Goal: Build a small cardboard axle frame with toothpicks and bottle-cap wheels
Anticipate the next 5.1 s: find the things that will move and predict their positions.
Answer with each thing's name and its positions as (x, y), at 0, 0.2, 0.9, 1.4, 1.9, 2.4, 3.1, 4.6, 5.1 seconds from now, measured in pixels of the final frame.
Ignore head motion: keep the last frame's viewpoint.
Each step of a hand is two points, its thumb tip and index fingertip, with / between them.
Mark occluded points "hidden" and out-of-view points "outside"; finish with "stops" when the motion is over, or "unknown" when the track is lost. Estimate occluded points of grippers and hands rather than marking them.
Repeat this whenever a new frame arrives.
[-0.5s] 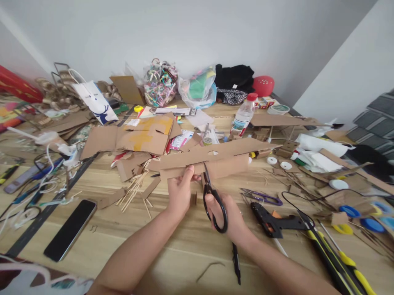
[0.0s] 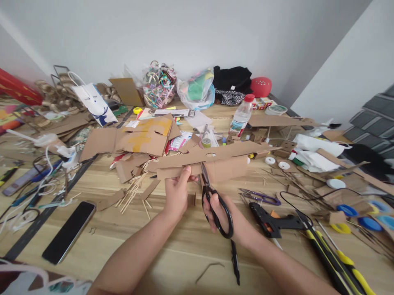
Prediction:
black scissors: (213, 203) (213, 202) (213, 201) (215, 220) (251, 201) (243, 195) (274, 175) (228, 211) (235, 208)
long folded cardboard piece with flap: (207, 161) (206, 162) (211, 158) (198, 161) (208, 194) (217, 172) (230, 182) (178, 146) (180, 138)
left hand: (195, 163)/(189, 167) (193, 163)/(188, 165) (194, 166)/(187, 169) (177, 151)/(169, 168) (185, 161)/(177, 171) (199, 173)/(202, 173) (229, 187)/(222, 187) (181, 150)/(171, 150) (186, 153)/(173, 151)
right hand: (209, 193)/(207, 210) (207, 193)/(208, 209) (200, 192)/(204, 205) (200, 218)/(219, 233) (228, 183)/(239, 192) (236, 187)/(240, 201) (231, 182)/(252, 190) (217, 218)/(221, 225) (229, 211)/(233, 222)

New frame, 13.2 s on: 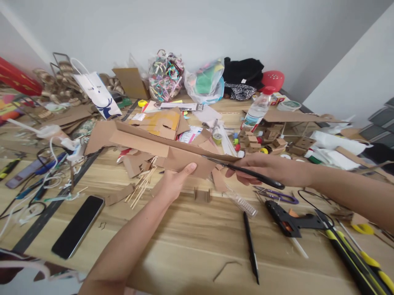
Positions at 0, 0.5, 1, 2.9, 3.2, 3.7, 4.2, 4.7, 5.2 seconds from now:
black scissors: (243, 170) (249, 174) (243, 172) (238, 172) (238, 173) (242, 173) (239, 180) (245, 197) (253, 207)
long folded cardboard piece with flap: (175, 150) (174, 151) (175, 150) (170, 155) (169, 155) (174, 154) (182, 165) (187, 172) (193, 172)
left hand: (196, 162)/(187, 147) (197, 164)/(187, 148) (195, 160)/(184, 145) (195, 164)/(187, 151) (195, 164)/(186, 149) (186, 158)/(183, 147) (192, 164)/(181, 169) (193, 174)/(170, 187) (206, 177)/(197, 175)
right hand: (233, 169)/(228, 180) (238, 172)/(229, 182) (237, 173)/(225, 183) (223, 176)/(229, 182) (222, 177)/(237, 184) (225, 175)/(241, 183) (227, 184)/(232, 188) (232, 201)/(239, 205) (232, 204)/(257, 213)

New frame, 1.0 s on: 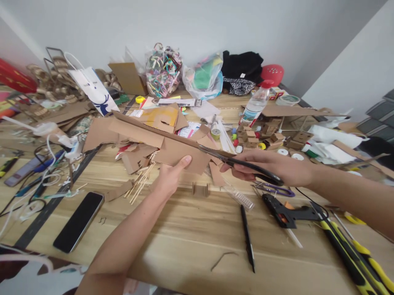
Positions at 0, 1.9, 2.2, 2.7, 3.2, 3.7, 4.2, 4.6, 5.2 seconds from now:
black scissors: (240, 165) (235, 166) (235, 166) (239, 166) (236, 173) (242, 190) (250, 199) (249, 200) (252, 199)
long folded cardboard piece with flap: (172, 145) (168, 150) (167, 150) (172, 149) (180, 160) (185, 167) (190, 167) stops
left hand: (192, 154)/(182, 140) (193, 158)/(185, 146) (192, 158)/(184, 144) (184, 152)/(181, 142) (190, 158)/(179, 164) (192, 169)/(169, 181) (204, 171)/(195, 169) (203, 172)/(196, 170) (200, 170)/(195, 172)
right hand: (234, 166)/(223, 176) (220, 170)/(226, 176) (220, 170)/(235, 177) (222, 169)/(239, 177) (224, 178)/(229, 182) (229, 194)/(237, 198) (229, 197)/(253, 205) (229, 198)/(250, 208) (235, 200)/(249, 203)

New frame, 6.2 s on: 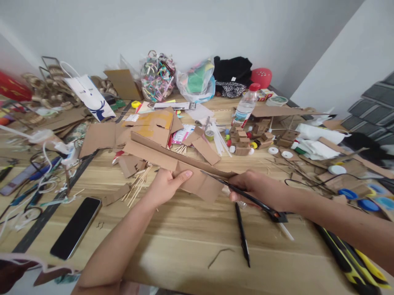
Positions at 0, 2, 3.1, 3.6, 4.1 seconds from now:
black scissors: (241, 194) (234, 195) (231, 194) (219, 188) (205, 194)
long folded cardboard piece with flap: (182, 166) (178, 165) hidden (180, 134) (181, 131)
right hand: (221, 193)/(241, 198) (215, 194)/(228, 201) (212, 194)/(233, 199) (205, 185)/(223, 200) (186, 187)/(205, 203)

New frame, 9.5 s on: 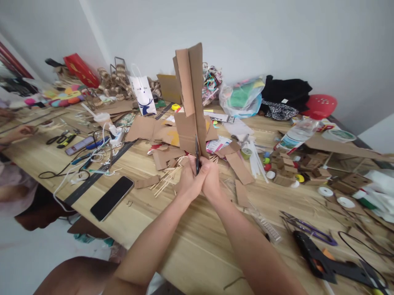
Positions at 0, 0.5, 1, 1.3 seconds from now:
black scissors: (198, 156) (196, 155) (205, 178) (216, 190)
long folded cardboard piece with flap: (191, 105) (192, 107) (187, 128) (208, 133)
left hand: (208, 160)/(202, 165) (206, 159)/(201, 165) (188, 138)/(181, 139) (210, 144)/(203, 144)
right hand: (190, 159)/(198, 170) (188, 157)/(195, 168) (188, 175)/(207, 188) (213, 189)/(213, 203)

